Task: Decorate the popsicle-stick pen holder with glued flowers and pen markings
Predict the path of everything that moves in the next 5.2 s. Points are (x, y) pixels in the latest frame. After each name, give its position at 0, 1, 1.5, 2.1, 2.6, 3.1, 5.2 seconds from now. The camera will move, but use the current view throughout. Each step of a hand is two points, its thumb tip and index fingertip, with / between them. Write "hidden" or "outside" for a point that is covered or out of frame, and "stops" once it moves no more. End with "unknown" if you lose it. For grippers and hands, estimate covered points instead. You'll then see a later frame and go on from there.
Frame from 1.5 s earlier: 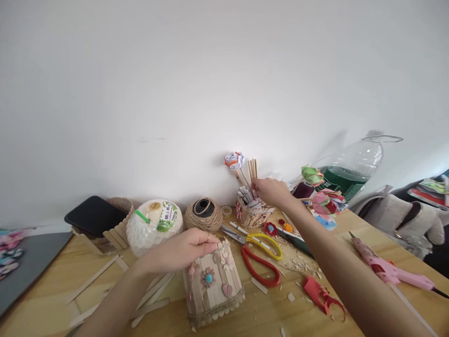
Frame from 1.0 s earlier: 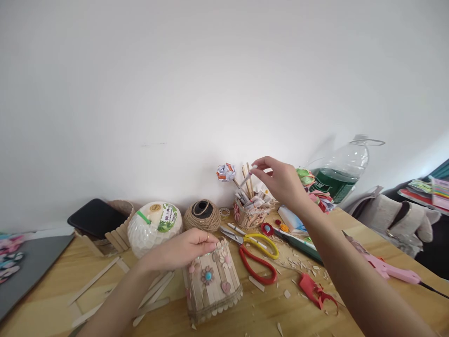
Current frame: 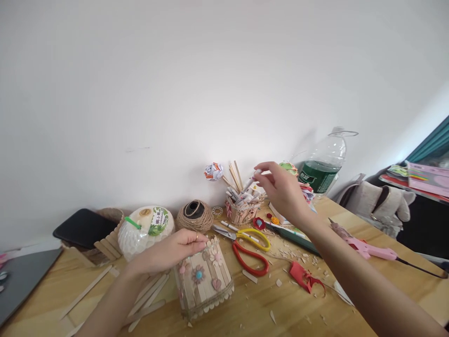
popsicle-stick pen holder with flowers: (203, 280) (202, 279) (204, 281) (204, 282) (204, 281) (203, 283) (219, 293)
white marker: (250, 182) (242, 196) hidden hidden hidden hidden hidden
left hand: (211, 245)/(213, 256) (211, 245)/(213, 254) (211, 244)/(215, 249) (212, 247)/(215, 251) (213, 246)/(212, 259) (212, 250)/(214, 261) (224, 258)/(227, 268)
right hand: (257, 175)/(254, 172) (244, 198)/(247, 196) (246, 200)/(248, 197) (236, 199)/(235, 194) (243, 206)/(241, 199) unknown

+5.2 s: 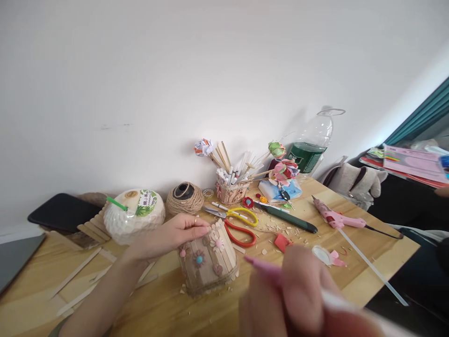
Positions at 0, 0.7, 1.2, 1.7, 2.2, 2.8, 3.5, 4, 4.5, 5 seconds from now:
popsicle-stick pen holder with flowers: (208, 259) (219, 268) stops
left hand: (213, 229)/(217, 239) (219, 231)/(223, 246) (220, 233)/(226, 245) (219, 232)/(226, 245) (219, 231)/(228, 243) (219, 232)/(228, 243) (219, 233)/(226, 246) stops

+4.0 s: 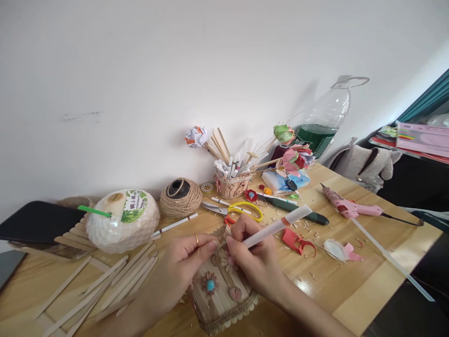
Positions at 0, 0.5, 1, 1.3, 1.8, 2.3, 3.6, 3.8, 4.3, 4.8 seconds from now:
white marker with pink tip: (271, 229) (275, 230) (273, 233) (272, 233) (285, 251) (282, 248) stops
right hand: (229, 237)/(243, 249) (229, 236)/(244, 248) (228, 240)/(243, 254) (228, 241)/(243, 253) (228, 244)/(243, 250) (224, 235)/(244, 255) (227, 236)/(246, 255) (225, 236)/(244, 254) (224, 237)/(244, 256) (226, 239)/(248, 258)

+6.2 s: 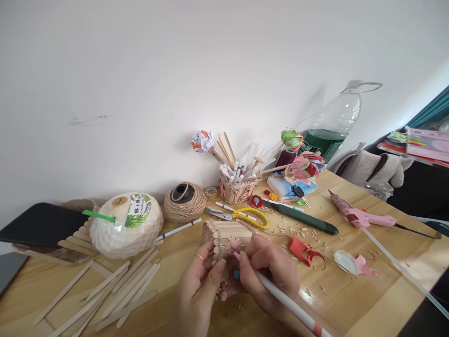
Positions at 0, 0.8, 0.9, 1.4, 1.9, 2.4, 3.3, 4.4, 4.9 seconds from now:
left hand: (228, 255)/(226, 238) (231, 258)/(232, 244) (231, 259)/(233, 244) (231, 258)/(234, 246) (231, 258)/(235, 248) (230, 259)/(235, 248) (230, 259)/(233, 245) (230, 259)/(234, 249) (229, 258)/(234, 250)

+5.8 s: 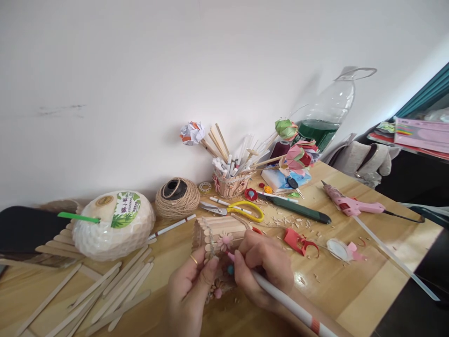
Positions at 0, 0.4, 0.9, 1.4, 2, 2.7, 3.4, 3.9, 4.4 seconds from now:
popsicle-stick pen holder with flowers: (220, 255) (220, 255) (222, 278) (222, 284) stops
white marker with pink tip: (283, 298) (291, 296) (294, 245) (291, 265) (291, 273) (291, 267) stops
left hand: (221, 254)/(226, 241) (219, 252)/(224, 239) (219, 244)/(224, 238) (222, 248)/(226, 244) stops
right hand: (238, 251)/(253, 278) (239, 251)/(257, 278) (240, 232)/(258, 247) (233, 240)/(253, 260) (232, 242)/(253, 264) (233, 244)/(255, 264) (235, 239)/(254, 260) (237, 238)/(256, 259) (234, 242)/(255, 263)

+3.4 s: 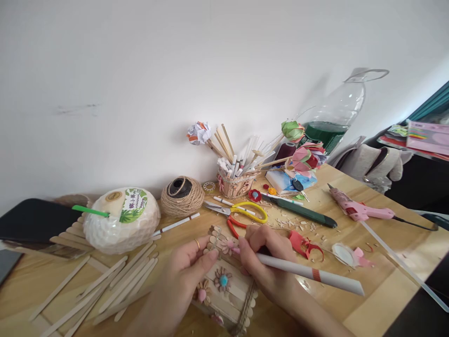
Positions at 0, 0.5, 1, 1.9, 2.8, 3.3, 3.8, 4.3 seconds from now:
popsicle-stick pen holder with flowers: (225, 281) (225, 281) (225, 281) (226, 281) (221, 269) stops
white marker with pink tip: (296, 269) (298, 265) (298, 268) (296, 265) (301, 269) (299, 272) (302, 254) (298, 259)
left hand: (227, 245)/(230, 242) (227, 246)/(228, 241) (228, 246)/(227, 240) (228, 246)/(227, 241) (216, 245)/(225, 239) (214, 245)/(223, 238) (214, 246)/(224, 241) (215, 249)/(225, 245)
right hand: (239, 238)/(258, 260) (241, 237)/(261, 258) (239, 241)/(259, 263) (241, 236)/(259, 258) (239, 245)/(263, 265) (236, 248)/(261, 268) (238, 239)/(259, 251) (237, 241)/(260, 261)

